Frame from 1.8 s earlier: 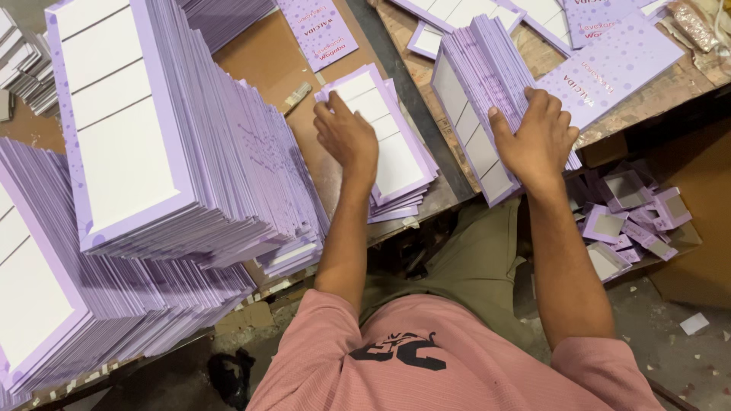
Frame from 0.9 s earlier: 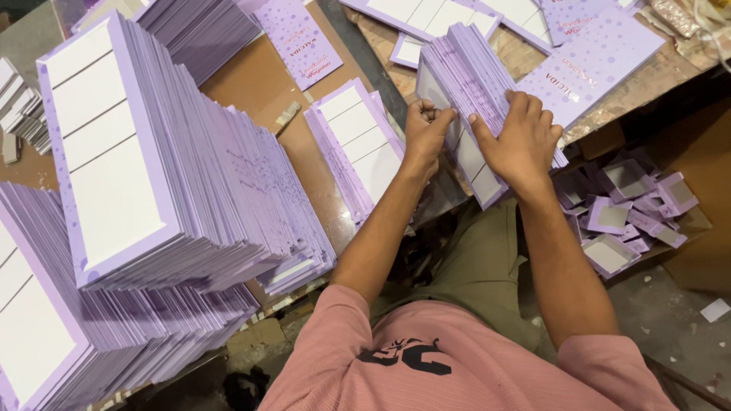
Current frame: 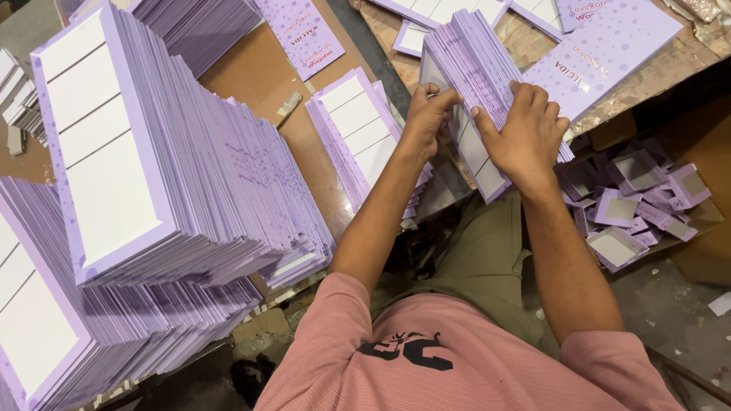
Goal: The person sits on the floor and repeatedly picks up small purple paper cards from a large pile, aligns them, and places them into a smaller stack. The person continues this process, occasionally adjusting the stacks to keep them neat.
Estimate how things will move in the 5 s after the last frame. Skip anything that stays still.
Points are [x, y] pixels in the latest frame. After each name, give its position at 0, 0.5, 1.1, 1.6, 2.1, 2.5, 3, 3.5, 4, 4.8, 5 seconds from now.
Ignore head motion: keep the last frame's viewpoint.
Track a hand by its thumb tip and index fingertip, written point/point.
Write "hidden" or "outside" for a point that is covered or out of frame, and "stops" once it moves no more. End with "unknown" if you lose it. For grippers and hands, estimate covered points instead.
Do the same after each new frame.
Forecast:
purple card with white panels: [463, 131] [444, 122] [389, 90] [361, 125] [353, 140] [351, 153] [353, 153] [359, 145] [352, 152] [346, 141] [346, 141]
purple card with beige panels: hidden hidden [470, 138] [469, 148] [457, 125] [457, 124] [457, 124] [457, 122] [459, 124] [472, 120] [465, 121]
left hand: [460, 95]/[441, 87] [445, 100]/[423, 86] [404, 140]/[408, 92] [416, 124]/[426, 94] [366, 155]/[373, 132] [359, 167]/[364, 148] [383, 101]/[327, 101] [402, 121]/[357, 97] [398, 131]/[389, 120] [465, 93]/[445, 89] [457, 88]/[446, 88]
right hand: [475, 115]/[517, 87] [472, 117]/[517, 87] [473, 130]/[521, 88] [472, 129]/[520, 89] [471, 131]/[519, 90] [471, 131]/[521, 90] [472, 129]/[519, 89] [471, 128]/[520, 88] [472, 129]/[519, 89] [482, 117]/[524, 90] [473, 123]/[524, 89]

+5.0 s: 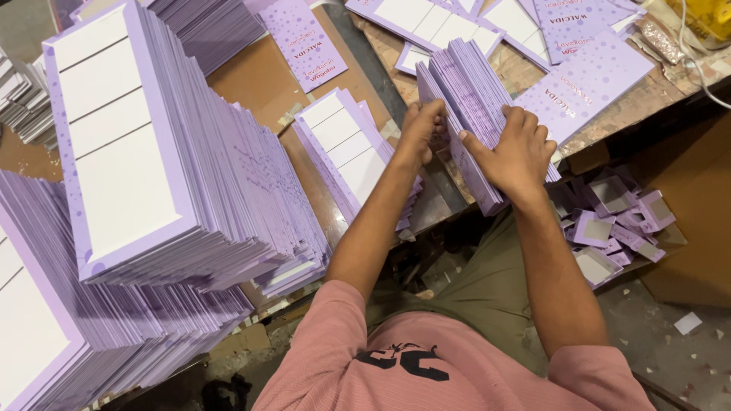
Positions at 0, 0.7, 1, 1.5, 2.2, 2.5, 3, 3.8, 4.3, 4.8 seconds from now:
purple card with beige panels: [455, 137] [424, 165] [410, 154] [317, 126] [351, 203] [345, 173] [344, 166] stops
purple card with white panels: hidden [451, 132] [451, 136] [451, 136] [452, 146] [453, 152] [456, 153] [453, 153] [449, 151] [415, 174]
left hand: [446, 106]/[436, 105] [405, 136]/[392, 125] [391, 127]/[377, 114] [329, 140]/[317, 136] [371, 242]/[373, 233] [372, 219]/[373, 211] [395, 232]/[382, 232] [490, 167]/[460, 150] [498, 165]/[464, 145] [433, 183]/[414, 166]
right hand: [463, 139]/[510, 108] [469, 136]/[514, 106] [469, 137]/[514, 106] [472, 134]/[517, 104] [471, 125]/[520, 94] [470, 126]/[518, 94] [469, 127]/[518, 94] [468, 130]/[523, 102] [475, 127]/[517, 102] [476, 128]/[518, 101]

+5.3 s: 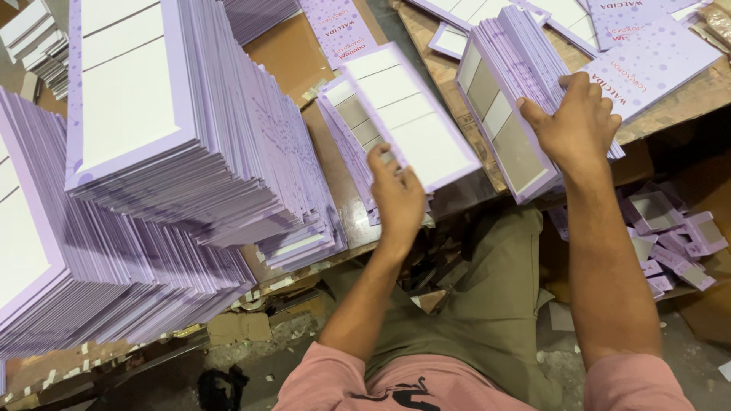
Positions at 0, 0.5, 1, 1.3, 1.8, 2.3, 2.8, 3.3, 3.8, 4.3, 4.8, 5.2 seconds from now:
bundle of purple cards: [523, 89] [520, 90] [526, 87] [527, 87] [522, 91] [524, 89] [530, 88] [529, 87] [532, 83] [531, 85] [542, 86] [540, 82]
purple card with white panels: [409, 118] [381, 133] [381, 133] [381, 133] [381, 133] hidden hidden hidden hidden hidden hidden hidden
purple card with beige and white panels: [500, 116] [498, 122] [503, 120] [489, 125] [399, 101] [390, 131] stops
purple card with beige and white panels: hidden hidden hidden [510, 126] [498, 120] [503, 120] [506, 124] [501, 124] [499, 120] [499, 121] [489, 121] [468, 128]
left hand: [409, 169]/[387, 146] [463, 149]/[454, 137] [526, 133]/[500, 115] [510, 133]/[483, 121] [463, 140]/[421, 91] [486, 101]/[465, 80] [503, 86]/[482, 77] [493, 84]/[477, 87] [496, 83]/[480, 88] [500, 86]/[488, 94] [495, 87]/[477, 93] [449, 110]/[432, 99]
right hand: [521, 109]/[570, 83] [515, 109]/[570, 82] [514, 108]/[571, 82] [515, 109]/[570, 81] [510, 109]/[566, 82] [510, 112]/[569, 84] [504, 114]/[567, 85] [497, 116]/[562, 86] [505, 116]/[568, 82] [508, 117]/[571, 83] [525, 121]/[583, 76] [529, 118]/[589, 75]

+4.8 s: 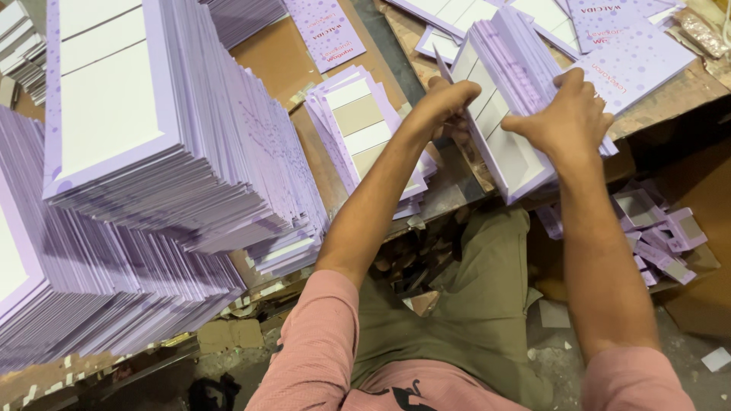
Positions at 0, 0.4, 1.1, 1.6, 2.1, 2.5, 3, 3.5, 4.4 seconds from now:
purple card with beige and white panels: [471, 126] [451, 132] [401, 135] [367, 137] [357, 134] [357, 134] [357, 134] [357, 134] hidden
purple card with white panels: [500, 120] [497, 115] [492, 115] [494, 119] [496, 120] [493, 119] [491, 123] [483, 121] [364, 134]
left hand: [477, 92]/[459, 97] [432, 114]/[415, 102] [361, 77]/[384, 68] [398, 124]/[402, 127] [500, 87]/[483, 75] [500, 84]/[480, 70] [489, 91]/[466, 83] [488, 83]/[478, 91] [404, 77]/[374, 62]
right hand: [506, 126]/[563, 81] [510, 123]/[569, 80] [507, 122]/[564, 83] [511, 123]/[567, 88] [513, 99]/[563, 82] [507, 98]/[556, 81] [504, 104]/[551, 85] [501, 108]/[549, 86] [503, 112]/[550, 91]

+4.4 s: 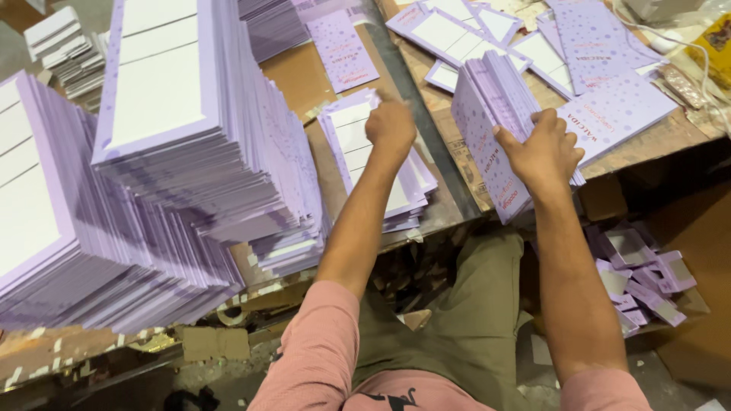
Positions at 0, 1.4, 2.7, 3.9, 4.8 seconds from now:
purple card with white and beige panels: [485, 146] [487, 138] [368, 126] [363, 131] [363, 131]
purple card with beige and white panels: hidden hidden [483, 144] [485, 144] [384, 147]
left hand: [408, 100]/[382, 85] [479, 102]/[446, 97] [415, 134]/[422, 147] [480, 115]/[471, 115] [361, 138]/[347, 112]

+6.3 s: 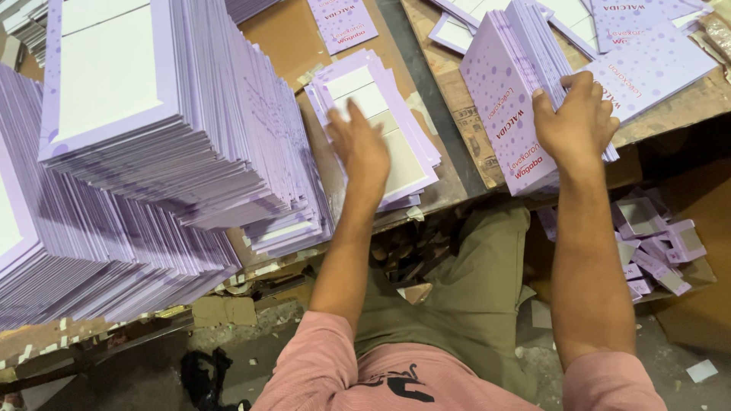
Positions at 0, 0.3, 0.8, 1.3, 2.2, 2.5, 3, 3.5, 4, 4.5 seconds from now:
purple card with beige and white panels: [505, 105] [507, 107] [484, 108] [459, 112] [379, 117] [371, 119] stops
purple card with beige and white panels: hidden hidden [509, 111] [505, 107] [503, 109] [507, 108] [506, 107] [503, 108] [497, 107] [481, 107]
left hand: [378, 125]/[350, 95] [500, 83]/[479, 70] [493, 84]/[471, 78] [437, 100]/[430, 80] [410, 102]/[409, 110] [494, 92]/[483, 83] [519, 80]/[501, 73] [517, 72]/[512, 85] [516, 69]/[488, 71] [498, 81]/[467, 65]
right hand: [537, 98]/[569, 83] [521, 103]/[570, 87] [522, 101]/[570, 81] [519, 101]/[568, 82] [520, 101]/[568, 82] [530, 95]/[568, 81] [527, 98]/[563, 85] [525, 97]/[551, 84] [517, 100]/[546, 88] [514, 103]/[543, 87]

